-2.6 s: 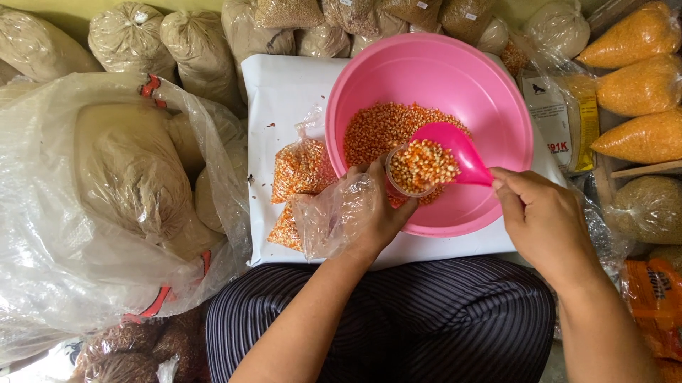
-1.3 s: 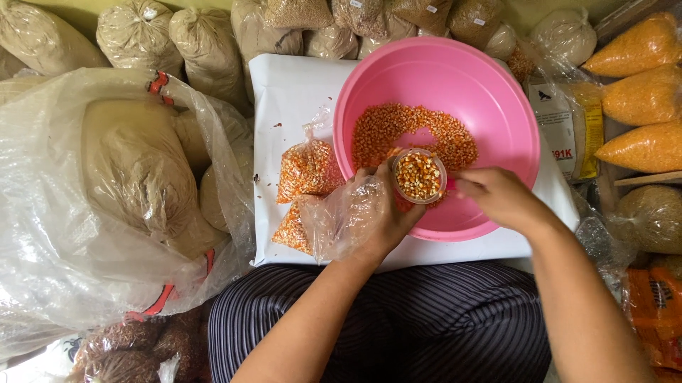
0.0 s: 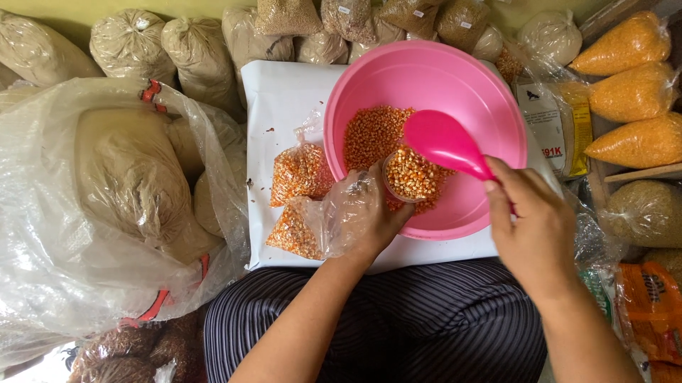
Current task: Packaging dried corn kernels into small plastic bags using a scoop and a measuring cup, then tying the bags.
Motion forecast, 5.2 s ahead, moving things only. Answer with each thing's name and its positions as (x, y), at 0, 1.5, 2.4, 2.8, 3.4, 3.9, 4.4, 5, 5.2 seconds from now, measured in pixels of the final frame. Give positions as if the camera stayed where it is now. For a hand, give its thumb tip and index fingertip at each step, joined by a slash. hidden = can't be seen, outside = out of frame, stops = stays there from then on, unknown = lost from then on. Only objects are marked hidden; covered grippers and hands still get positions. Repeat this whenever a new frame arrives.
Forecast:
pink plastic scoop: (460, 152) (435, 179) (448, 179) stops
small clear measuring cup: (410, 176) (402, 183) (421, 187) (463, 212) (373, 220) (363, 219) (339, 204) (320, 194) (364, 172)
small clear bag of corn kernels: (309, 224) (305, 223) (307, 218) (308, 242) (317, 259) (324, 273) (308, 257) (296, 247) (297, 246)
left hand: (412, 204)/(378, 160) (412, 199)/(386, 168) (432, 219)/(399, 172) (437, 278)/(427, 233) (317, 229)/(331, 195) (315, 252)/(342, 191) (301, 249)/(330, 187) (286, 225)/(305, 162) (284, 231)/(308, 168)
right hand: (491, 183)/(485, 157) (461, 204)/(457, 187) (411, 225)/(452, 158) (431, 242)/(469, 183) (364, 274)/(381, 185) (368, 269)/(362, 190) (347, 253)/(350, 188) (317, 231)/(315, 152) (352, 202)/(355, 137)

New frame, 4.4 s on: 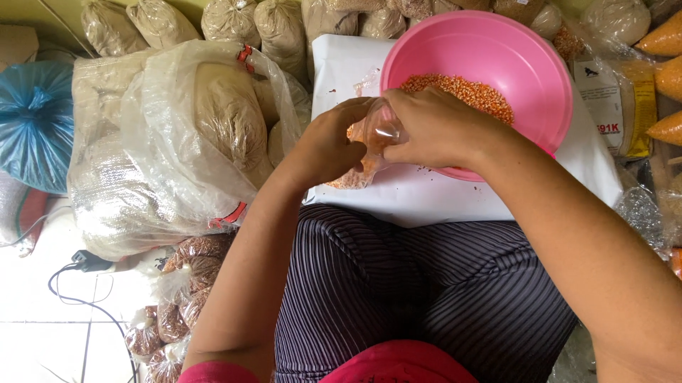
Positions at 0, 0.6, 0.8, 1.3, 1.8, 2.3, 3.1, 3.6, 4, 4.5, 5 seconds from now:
small clear measuring cup: (386, 126) (371, 117) (407, 90) (427, 135) stops
small clear bag of corn kernels: (357, 162) (348, 159) (349, 156) (355, 157) (345, 161) (300, 233) (301, 236) (306, 232) (309, 233) (411, 305) (338, 237)
left hand: (353, 151)/(380, 109) (343, 136)/(362, 93) (341, 140)/(364, 96) (337, 150)/(374, 114) (351, 174)/(317, 85) (326, 222)/(348, 220) (322, 219)/(327, 218) (301, 237)/(357, 237) (326, 246)/(339, 256) (342, 342)/(349, 328) (324, 248)/(325, 246)
right hand: (387, 159)/(395, 112) (366, 140)/(371, 80) (394, 104)/(402, 64) (405, 170)/(420, 70) (336, 132)/(380, 148) (270, 138)/(287, 159) (332, 202)/(339, 198) (363, 269)/(358, 256) (359, 296)/(345, 287) (358, 272)/(354, 258) (365, 242)/(371, 239)

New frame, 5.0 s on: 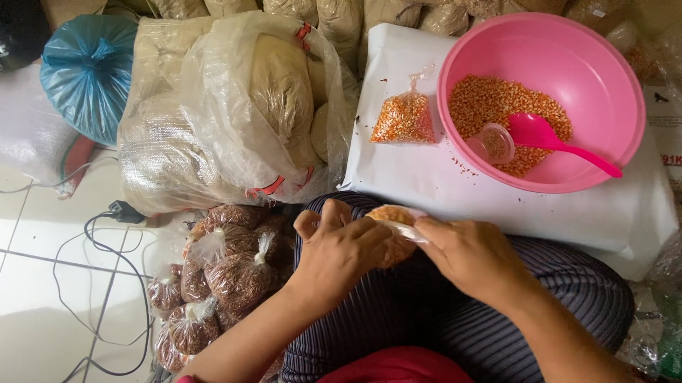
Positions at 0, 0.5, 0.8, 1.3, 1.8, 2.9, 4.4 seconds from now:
small clear measuring cup: (492, 145) (492, 145) (492, 145) (492, 145) (492, 145) (492, 145) (536, 119)
small clear bag of corn kernels: (393, 232) (350, 230) (349, 235) (350, 242) (353, 254) (363, 232) (407, 137)
left hand: (380, 239)/(381, 238) (341, 262)/(341, 268) (348, 269)/(356, 273) (358, 289)/(360, 289) (357, 304)/(362, 295) (366, 268)/(373, 258) (529, 119)/(501, 108)
right hand: (420, 241)/(425, 240) (357, 273)/(362, 277) (369, 284)/(367, 277) (368, 286)/(355, 285) (357, 301)/(346, 301) (376, 273)/(371, 264) (561, 129)/(546, 117)

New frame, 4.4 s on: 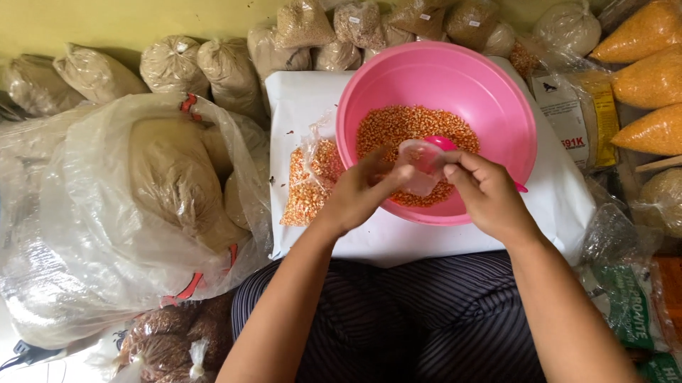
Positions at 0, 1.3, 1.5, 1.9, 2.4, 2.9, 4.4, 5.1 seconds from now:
pink plastic scoop: (452, 151) (442, 168) (479, 147) (447, 154) (445, 151) (479, 169) (436, 160) (456, 140)
small clear measuring cup: (420, 167) (398, 161) (397, 161) (396, 164) stops
left hand: (410, 176)/(389, 151) (406, 176)/(382, 137) (404, 178)/(376, 137) (411, 180)/(383, 139) (411, 182)/(381, 138) (409, 181)/(380, 139) (409, 185)/(377, 141) (405, 189)/(378, 146)
right hand: (446, 168)/(431, 156) (459, 171)/(449, 178) (508, 161)/(504, 151) (475, 169)/(472, 157) (474, 165)/(474, 151) (511, 170)/(505, 184) (465, 176)/(464, 164) (477, 159)/(474, 154)

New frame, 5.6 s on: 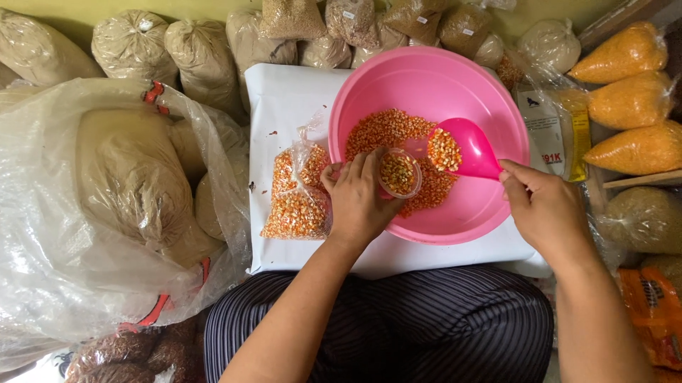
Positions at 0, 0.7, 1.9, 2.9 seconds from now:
pink plastic scoop: (481, 159) (430, 187) (454, 159) (450, 167)
right hand: (508, 181)/(505, 164) (442, 196)/(437, 193) (468, 190)/(471, 161) (468, 200)/(468, 174)

